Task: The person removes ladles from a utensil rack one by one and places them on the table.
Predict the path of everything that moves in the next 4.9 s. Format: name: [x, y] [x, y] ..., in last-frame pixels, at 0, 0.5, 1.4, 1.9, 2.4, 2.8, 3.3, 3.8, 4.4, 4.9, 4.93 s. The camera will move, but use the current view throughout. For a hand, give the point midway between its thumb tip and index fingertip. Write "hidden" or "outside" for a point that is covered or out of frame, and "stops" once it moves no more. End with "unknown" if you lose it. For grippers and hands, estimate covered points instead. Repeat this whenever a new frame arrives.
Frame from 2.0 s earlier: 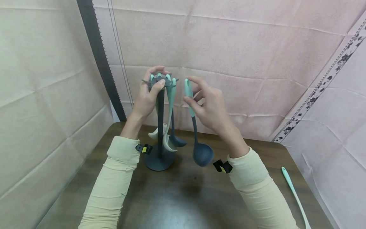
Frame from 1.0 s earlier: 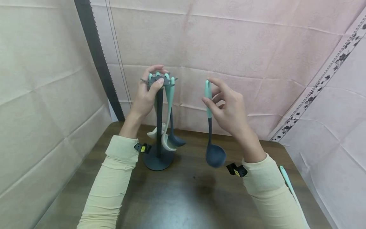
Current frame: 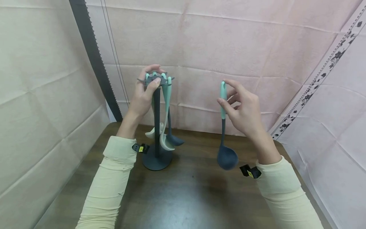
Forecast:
dark gray ladle with mint handle: [224, 129] [231, 131] [246, 137] [252, 142] [259, 146] [262, 152] [265, 159] [268, 166] [271, 174] [274, 181] [274, 181]
right hand: [220, 90] [227, 92] [243, 97] [248, 101] [255, 107] [258, 111] [261, 118] [263, 126] [264, 135] [264, 142] [264, 142]

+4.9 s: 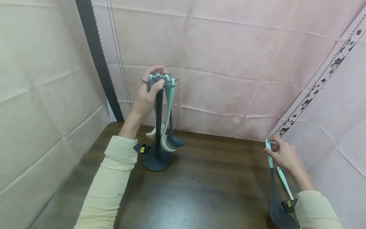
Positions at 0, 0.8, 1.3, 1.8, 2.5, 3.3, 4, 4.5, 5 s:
dark gray ladle with mint handle: [273, 184] [277, 191] [278, 193] [279, 194] [278, 194] [281, 195] [280, 198] [279, 201] [280, 202]
right hand: [264, 145] [267, 153] [268, 157] [268, 158] [268, 157] [270, 159] [268, 163] [268, 168] [267, 168]

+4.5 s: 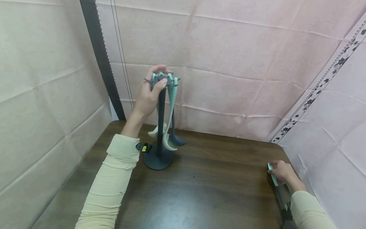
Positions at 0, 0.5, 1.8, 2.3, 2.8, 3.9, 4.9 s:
left hand: [165, 74] [165, 74] [165, 74] [165, 74] [164, 74] [158, 70] [146, 66]
right hand: [270, 167] [269, 168] [267, 148] [262, 139] [256, 137] [237, 123] [220, 113]

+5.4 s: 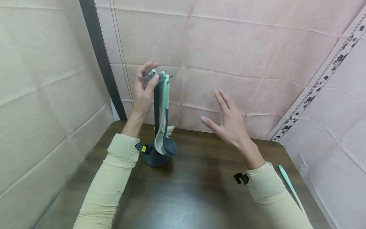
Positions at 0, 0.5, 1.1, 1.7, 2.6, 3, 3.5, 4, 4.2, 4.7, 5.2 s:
white ladle with mint handle: [161, 120] [161, 120] [161, 120] [166, 119] [164, 119] [164, 119] [169, 124] stops
left hand: [154, 71] [160, 70] [161, 71] stops
right hand: [207, 105] [194, 100] [176, 90] [167, 87] [165, 88] [166, 90] [167, 90] stops

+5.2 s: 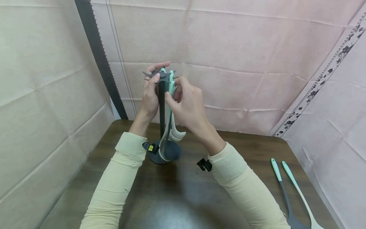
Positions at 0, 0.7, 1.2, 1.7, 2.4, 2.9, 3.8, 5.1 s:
white ladle with mint handle: [169, 123] [168, 123] [170, 125] [171, 129] [173, 138] [180, 139] [191, 137] [208, 137]
right hand: [170, 90] [170, 92] [171, 95] [171, 100] [172, 107] [174, 108] [183, 106] [204, 105]

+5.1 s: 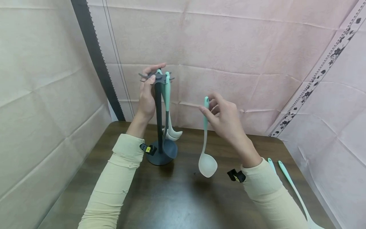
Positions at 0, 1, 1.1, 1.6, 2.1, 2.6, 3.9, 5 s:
white ladle with mint handle: [205, 137] [215, 140] [217, 140] [223, 141] [235, 146] [244, 150] [255, 159] [258, 174]
right hand: [201, 106] [215, 108] [217, 108] [224, 108] [236, 111] [244, 113] [253, 121] [253, 136]

